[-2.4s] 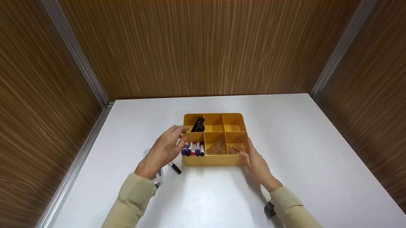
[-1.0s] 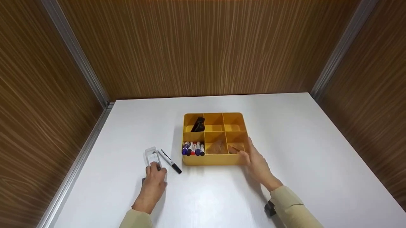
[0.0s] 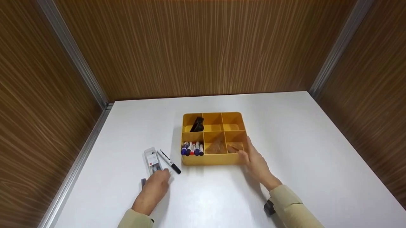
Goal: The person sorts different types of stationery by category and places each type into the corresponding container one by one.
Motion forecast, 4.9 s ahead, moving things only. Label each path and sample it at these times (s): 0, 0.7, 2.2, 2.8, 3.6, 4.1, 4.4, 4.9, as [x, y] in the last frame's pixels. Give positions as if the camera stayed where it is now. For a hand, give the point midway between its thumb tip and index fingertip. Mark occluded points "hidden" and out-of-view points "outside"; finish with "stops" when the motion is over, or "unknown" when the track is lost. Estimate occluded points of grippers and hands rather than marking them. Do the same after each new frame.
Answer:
purple marker with white tip: hidden [186, 132] [187, 146] stops
white marker with black cap: [169, 161] [169, 161] [169, 161] [170, 162] [168, 156] [167, 156] [167, 155] [168, 139]
left hand: [171, 176] [189, 133] [185, 131] [179, 163] [174, 165] [175, 164] [174, 164] [175, 146]

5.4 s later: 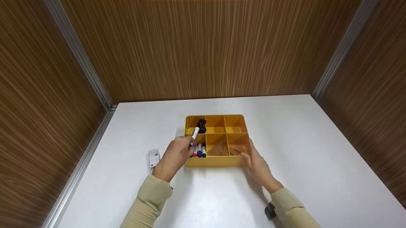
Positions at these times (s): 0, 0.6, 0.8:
white marker with black cap: [194, 135] [198, 144] [198, 145]

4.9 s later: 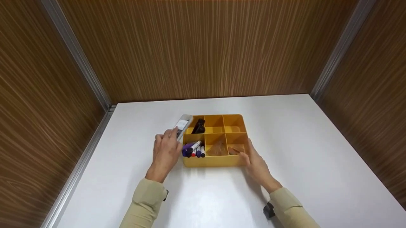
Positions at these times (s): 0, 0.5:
clear plastic compass case: [181, 127] [209, 124]
left hand: [182, 133] [209, 127]

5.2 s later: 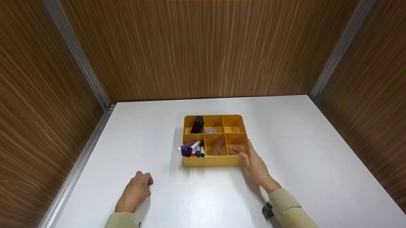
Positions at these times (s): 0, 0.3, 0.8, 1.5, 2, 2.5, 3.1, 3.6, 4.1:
small dark gray rectangular case: [149, 186] [150, 184] [166, 163] [198, 148] [226, 149] [236, 143] hidden hidden hidden
left hand: [154, 186] [156, 183] [176, 159] [207, 146] [234, 148] [246, 149] [247, 148] unknown

